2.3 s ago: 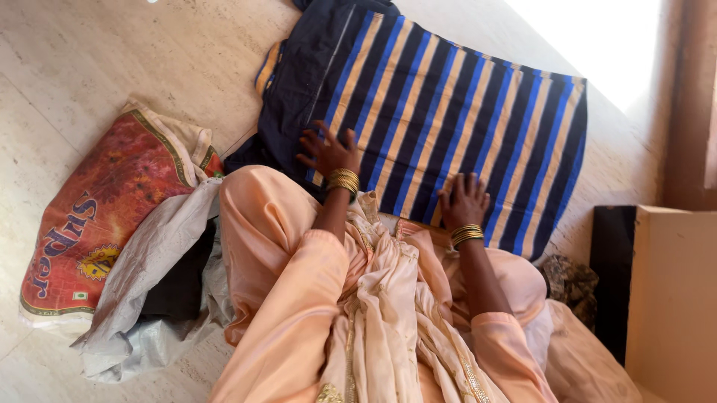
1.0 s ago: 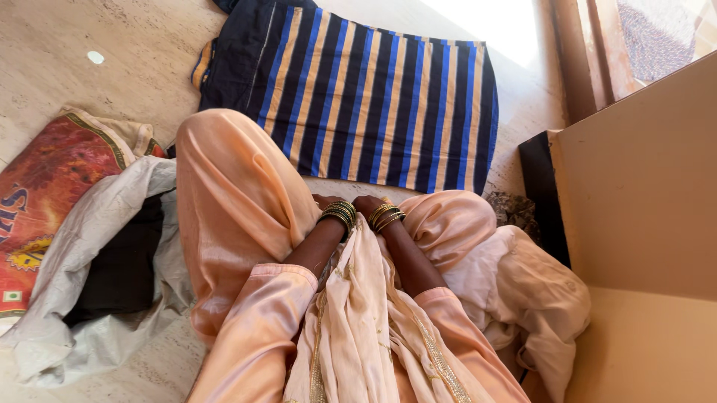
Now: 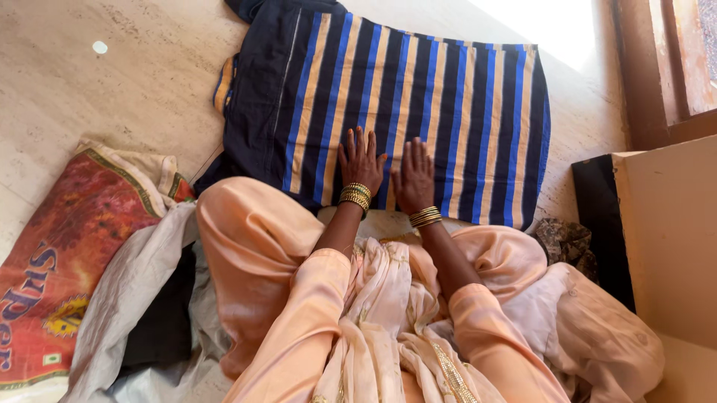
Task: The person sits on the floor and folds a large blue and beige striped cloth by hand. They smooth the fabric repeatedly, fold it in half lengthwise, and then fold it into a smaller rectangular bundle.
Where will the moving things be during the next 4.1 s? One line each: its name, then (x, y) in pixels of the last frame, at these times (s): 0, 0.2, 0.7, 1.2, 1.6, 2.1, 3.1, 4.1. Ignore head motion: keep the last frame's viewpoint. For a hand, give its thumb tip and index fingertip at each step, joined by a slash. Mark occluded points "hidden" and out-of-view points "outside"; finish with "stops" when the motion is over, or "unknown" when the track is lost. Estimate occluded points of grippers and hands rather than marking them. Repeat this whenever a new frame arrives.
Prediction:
left hand: (385, 154)/(369, 132) (381, 157)/(367, 132) (335, 138)/(307, 124) (379, 151)/(360, 126) (373, 157)/(356, 134) (358, 142)/(333, 125) (408, 164)/(394, 138) (403, 160)/(390, 135)
right hand: (394, 168)/(410, 143) (381, 169)/(396, 144) (417, 151)/(443, 135) (409, 162)/(431, 140) (413, 164)/(435, 144) (460, 152)/(493, 147) (486, 143)/(515, 125) (524, 193)/(522, 191)

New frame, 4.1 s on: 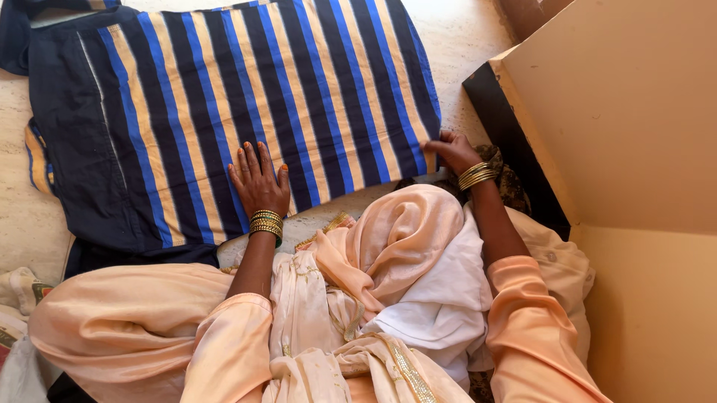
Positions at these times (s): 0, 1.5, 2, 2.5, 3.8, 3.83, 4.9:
left hand: (285, 165)/(260, 143) (286, 165)/(261, 143) (286, 164)/(261, 143) (286, 164)/(261, 143) (286, 161)/(259, 139) (286, 160)/(259, 138) (195, 129)/(160, 114)
right hand: (421, 147)/(420, 144) (404, 108)/(427, 78) (389, 81)/(419, 47) (345, 106)/(363, 63) (309, 123)/(322, 86) (314, 118)/(330, 82) (304, 125)/(315, 90)

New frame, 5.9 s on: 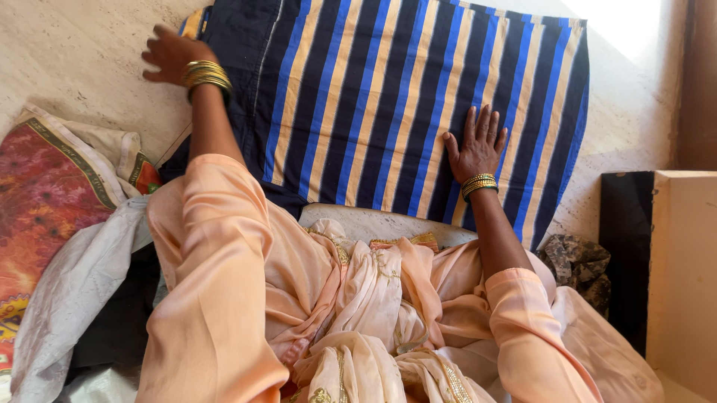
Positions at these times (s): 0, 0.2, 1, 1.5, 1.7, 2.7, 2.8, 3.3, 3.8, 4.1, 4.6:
left hand: (189, 36)/(172, 35) (337, 66)/(314, 38) (365, 104)/(345, 74) (421, 133)/(409, 98) (441, 163)/(428, 121) (444, 178)/(438, 135) stops
right hand: (445, 134)/(474, 108) (442, 134)/(471, 105) (439, 136)/(465, 108) (419, 141)/(435, 109) (456, 120)/(482, 96) (556, 107)/(570, 97) (556, 111)/(571, 102) (504, 105)/(512, 93) (563, 133)/(574, 124) (547, 146)/(566, 135) (532, 160)/(553, 146)

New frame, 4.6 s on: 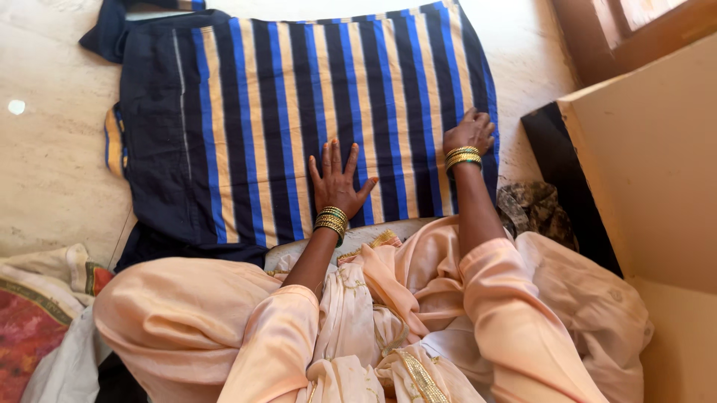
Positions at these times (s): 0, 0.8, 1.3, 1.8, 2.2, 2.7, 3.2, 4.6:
left hand: (376, 178)/(354, 142) (374, 179)/(354, 143) (375, 179)/(354, 144) (371, 177)/(345, 142) (305, 159)/(254, 141) (257, 155)/(213, 152) (245, 156)/(211, 154) (300, 155)/(274, 135)
right hand: (452, 130)/(465, 111) (448, 145)/(458, 127) (439, 146)/(446, 135) (386, 150)/(386, 130) (393, 150)/(395, 131) (370, 155)/(368, 141) (379, 149)/(381, 131) (359, 155)/(378, 122)

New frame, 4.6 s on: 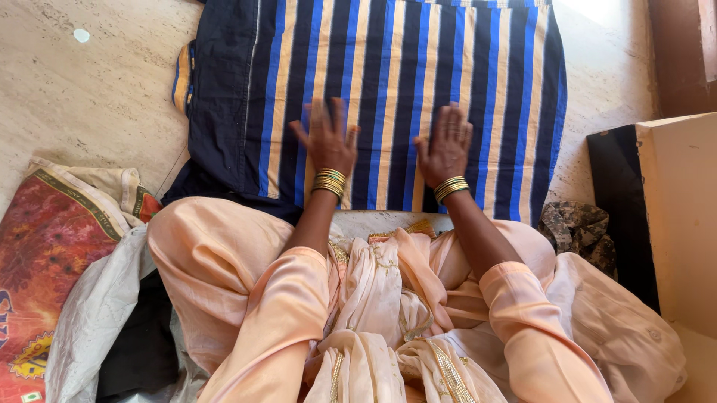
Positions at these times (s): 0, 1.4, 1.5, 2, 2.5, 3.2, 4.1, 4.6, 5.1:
left hand: (357, 126)/(336, 100) (374, 101)/(362, 74) (362, 95)/(347, 70) (322, 79)/(289, 66) (388, 68)/(363, 35) (393, 136)/(375, 107) (392, 144)/(369, 114) (348, 137)/(323, 123) (278, 180)/(257, 165)
right hand: (415, 138)/(441, 109) (435, 112)/(456, 83) (442, 108)/(465, 82) (482, 94)/(513, 74) (507, 82)/(530, 63) (444, 113)/(453, 94) (535, 160)/(549, 146) (524, 225)/(519, 209) (525, 222)/(524, 214)

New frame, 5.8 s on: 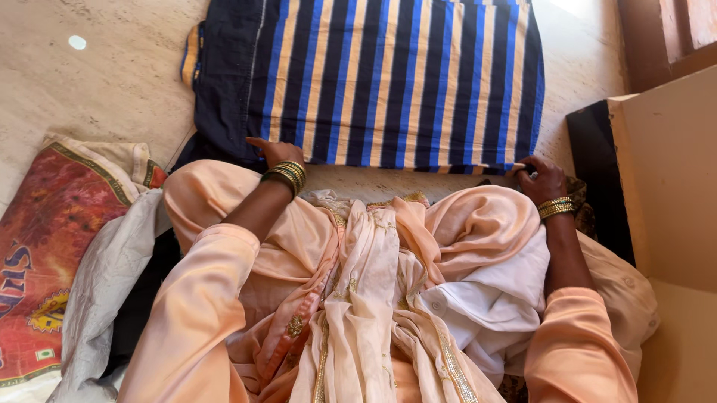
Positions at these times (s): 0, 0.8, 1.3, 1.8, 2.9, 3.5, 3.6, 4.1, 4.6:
navy, blue and beige striped shirt: (365, 81) (368, 59) (360, 45) stops
left hand: (288, 162)/(280, 160) (288, 62)/(277, 49) (403, 106)/(395, 80) (402, 107)/(393, 80) (401, 106)/(391, 78) stops
right hand: (520, 171)/(523, 164) (517, 91)/(523, 98) (399, 114)/(404, 86) (435, 109)/(448, 82) (478, 108)/(475, 113) (425, 125)/(425, 122) (431, 127)/(432, 123) (462, 130)/(465, 127) (492, 127)/(493, 124)

